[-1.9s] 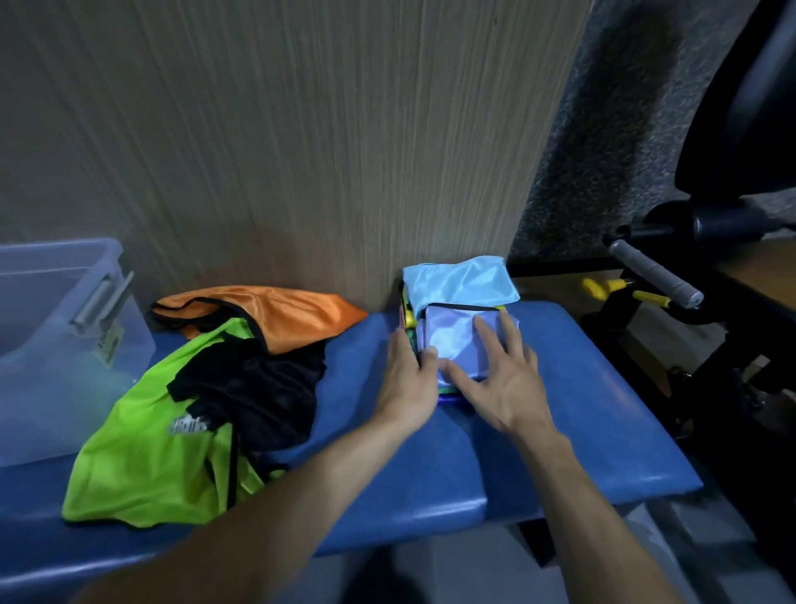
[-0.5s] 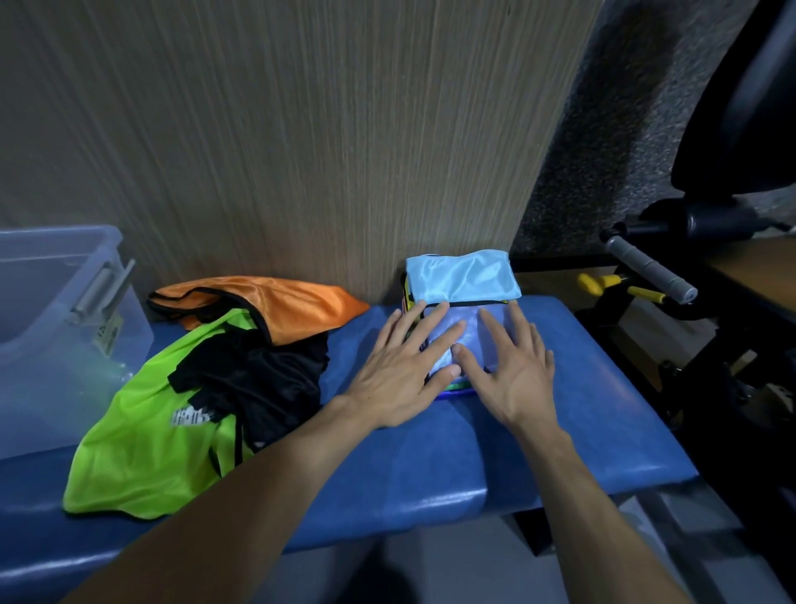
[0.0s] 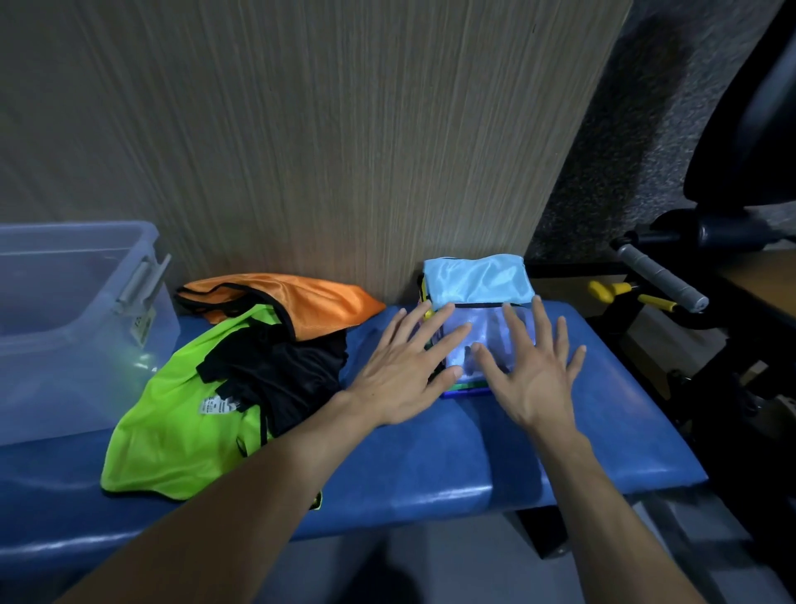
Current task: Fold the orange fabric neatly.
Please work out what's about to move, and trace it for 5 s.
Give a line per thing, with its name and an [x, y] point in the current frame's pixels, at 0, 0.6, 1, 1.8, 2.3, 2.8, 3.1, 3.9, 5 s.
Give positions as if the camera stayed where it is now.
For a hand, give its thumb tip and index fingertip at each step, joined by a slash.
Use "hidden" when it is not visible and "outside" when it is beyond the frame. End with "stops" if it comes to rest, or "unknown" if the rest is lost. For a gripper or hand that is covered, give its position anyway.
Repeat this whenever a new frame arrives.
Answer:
orange bib with black trim: [298, 303] [298, 303] [285, 291] [315, 184] [312, 305] [290, 402] [289, 401] [304, 384] [253, 318]
black bib: [280, 371] [303, 380] [277, 361] [185, 350] stops
left hand: [457, 367]/[464, 324] [286, 409]/[293, 364] [249, 434]/[289, 378] [318, 370]/[247, 280] [232, 295]/[229, 274] [268, 324]/[295, 339] [282, 345]/[303, 325] [285, 368]/[310, 314] [177, 79]/[252, 118]
right hand: [478, 345]/[506, 307] [311, 378]/[311, 357] [304, 337]/[303, 311] [312, 131]/[289, 21] [326, 199]/[321, 163] [279, 359]/[278, 337] [277, 372]/[284, 332] [314, 319]/[286, 318] outside/[152, 52]

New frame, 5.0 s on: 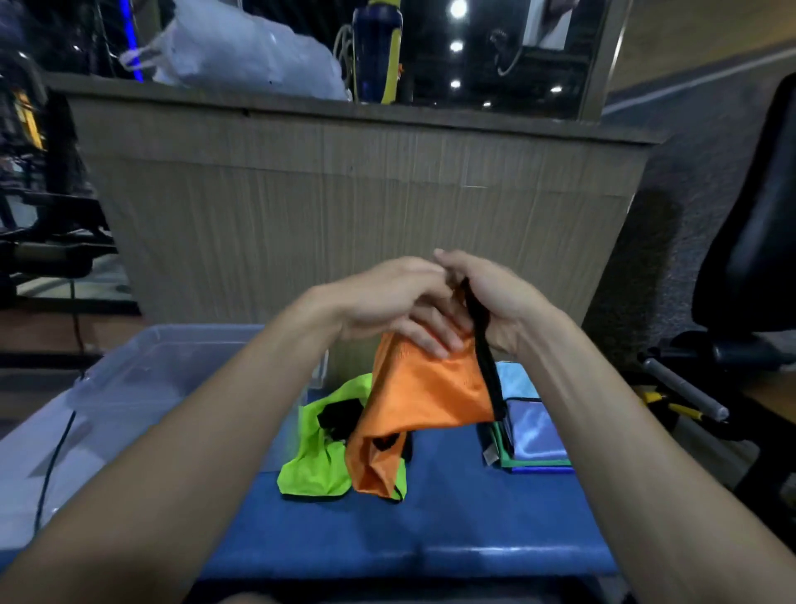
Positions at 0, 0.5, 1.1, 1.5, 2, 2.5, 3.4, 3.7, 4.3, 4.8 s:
orange bib with black trim: [423, 392] [441, 406] [437, 454] [416, 493] [400, 497] [402, 477] [422, 482] [426, 459] [427, 453] [418, 449]
left hand: [449, 297]/[465, 306] [433, 457]/[429, 333] [426, 440]/[463, 388] [401, 438]/[409, 402] [415, 486]/[424, 461] outside/[387, 509] [372, 479]/[346, 505] [383, 416]/[369, 447] [390, 403]/[382, 427] [395, 416]/[383, 400]
right hand: [431, 258]/[426, 280] [484, 331]/[475, 291] [545, 371]/[520, 354] [474, 366]/[473, 374] [450, 471]/[442, 463] [467, 598]/[434, 520] [484, 490]/[497, 503] [481, 438]/[484, 457] [483, 433]/[490, 423] [423, 496]/[432, 456]

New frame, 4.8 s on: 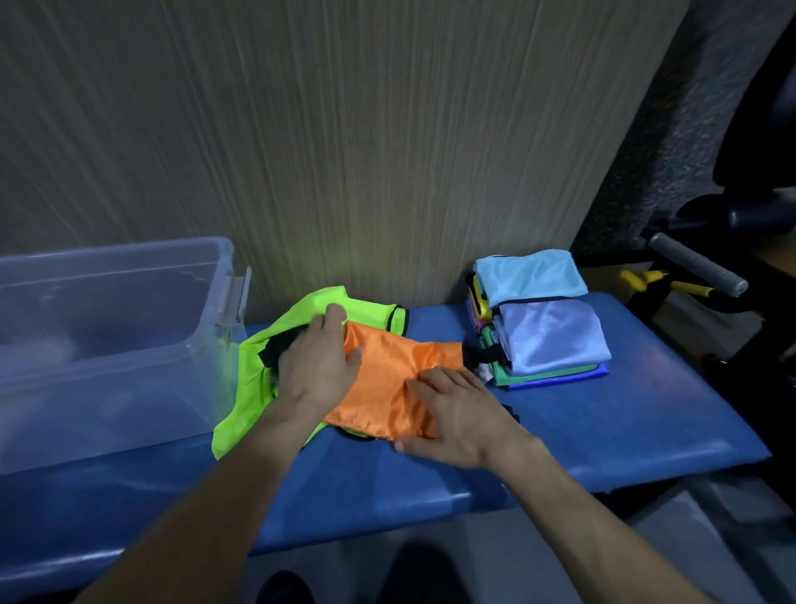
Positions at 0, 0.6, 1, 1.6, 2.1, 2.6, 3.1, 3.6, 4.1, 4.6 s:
orange bib with black trim: [392, 381] [402, 383] [396, 369] [360, 414] [354, 395] [353, 399] [350, 400] [350, 423] stops
left hand: [358, 343]/[341, 324] [349, 424]/[380, 388] [344, 354]/[357, 350] [381, 344]/[381, 317] [423, 440]/[429, 408] [405, 452]/[421, 447] [398, 453]/[405, 456] [339, 544]/[312, 522] [343, 551]/[336, 536] [329, 461]/[319, 472]
right hand: [401, 444]/[411, 384] [458, 422]/[424, 372] [462, 392]/[453, 394] [420, 467]/[422, 456] [435, 473]/[435, 441] [429, 468]/[413, 460] [412, 429]/[432, 442] [408, 440]/[407, 441] [402, 475]/[384, 436] [403, 516]/[375, 446]

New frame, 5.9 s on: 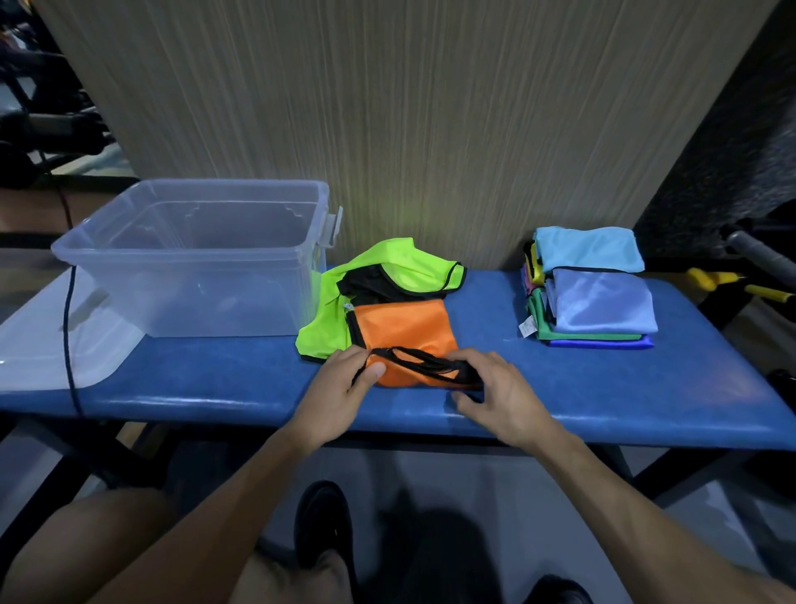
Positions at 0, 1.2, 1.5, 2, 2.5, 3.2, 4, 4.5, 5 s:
orange bib with black trim: [408, 345] [420, 362] [425, 364] [432, 361] [433, 355] [584, 286] [593, 243] [577, 247] [574, 239]
left hand: [382, 361]/[369, 381] [392, 337]/[399, 323] [403, 344]/[409, 332] [403, 343]/[410, 332] [417, 333]/[431, 309] [557, 273]/[568, 256] [578, 238]/[567, 229] [557, 239]/[560, 228] [521, 235]/[527, 228]
right hand: [453, 397]/[444, 360] [458, 335]/[463, 345] [456, 333]/[456, 342] [452, 324]/[467, 349] [458, 312]/[461, 315] [636, 247]/[631, 256] [617, 221]/[623, 218] [596, 242]/[587, 239] [598, 241]/[598, 226]

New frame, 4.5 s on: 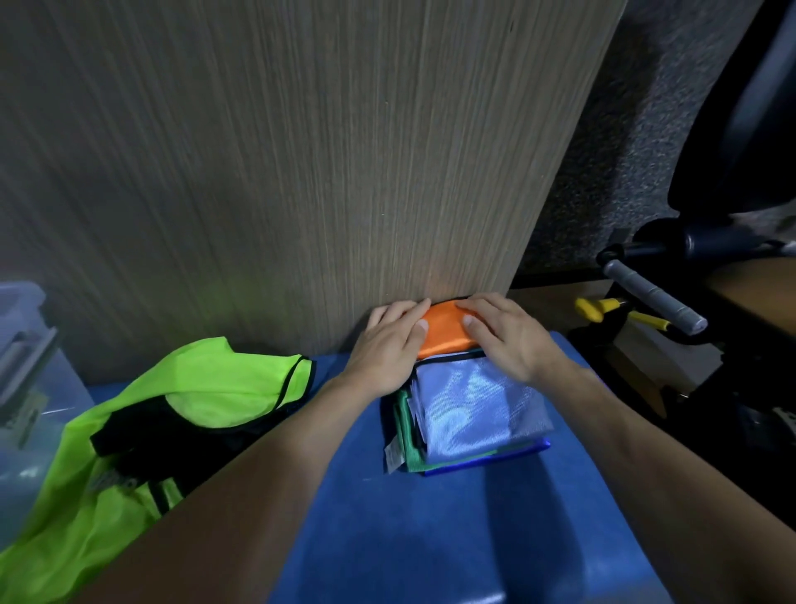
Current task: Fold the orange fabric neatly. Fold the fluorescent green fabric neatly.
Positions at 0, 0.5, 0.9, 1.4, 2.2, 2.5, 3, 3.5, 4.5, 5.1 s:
fluorescent green bib: [137, 442] [137, 442] [137, 442] [137, 442] [137, 442] [137, 442] [137, 442] [137, 442] outside outside
black bib: [174, 445] [174, 445] [174, 445] [174, 445] [174, 445] [174, 445] [174, 445] [174, 445] [174, 445] [236, 430]
left hand: [421, 318]/[426, 297] [371, 323]/[380, 309] [393, 329]/[393, 319] [409, 325]/[407, 317] [424, 313]/[422, 286] [424, 323]/[423, 302] [410, 328]/[416, 301] [329, 382]/[336, 353] [170, 570]/[167, 551] [177, 453]/[161, 441]
right hand: [468, 318]/[461, 307] [468, 322]/[468, 294] [464, 323]/[467, 291] [439, 348]/[455, 293] [438, 343]/[453, 295] [458, 326]/[462, 296] [462, 321]/[470, 290] [409, 359]/[412, 315] [233, 522]/[224, 510] [333, 490]/[310, 521]

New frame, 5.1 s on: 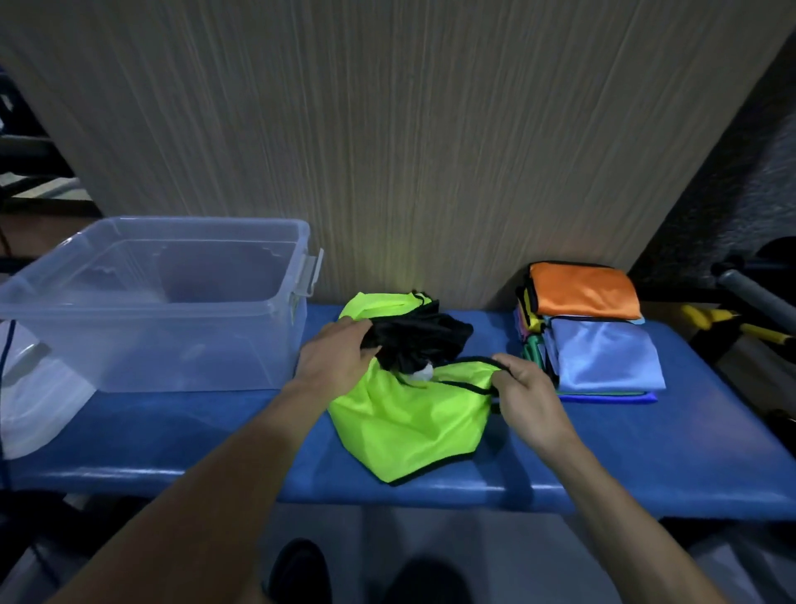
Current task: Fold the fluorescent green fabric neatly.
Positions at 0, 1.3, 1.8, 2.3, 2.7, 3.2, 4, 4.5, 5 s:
fluorescent green bib: [408, 411] [422, 437] [435, 416] [446, 337] [411, 369] [384, 423] [437, 385] [428, 391] [425, 389]
black bib: [417, 336] [374, 400] stops
left hand: [379, 343]/[364, 336] [405, 339]/[415, 321] [412, 487]/[443, 414] [384, 306]/[397, 322] [381, 248]/[396, 254] [379, 310]/[384, 329] [420, 331]/[421, 303] [433, 465]/[431, 403] [415, 414]/[419, 407]
right hand: [494, 378]/[484, 389] [506, 412]/[488, 363] [502, 366]/[494, 353] [488, 399]/[483, 371] [553, 303]/[490, 308] [464, 382]/[467, 375] [457, 356]/[450, 356] [485, 333]/[447, 346] [429, 413]/[436, 380]

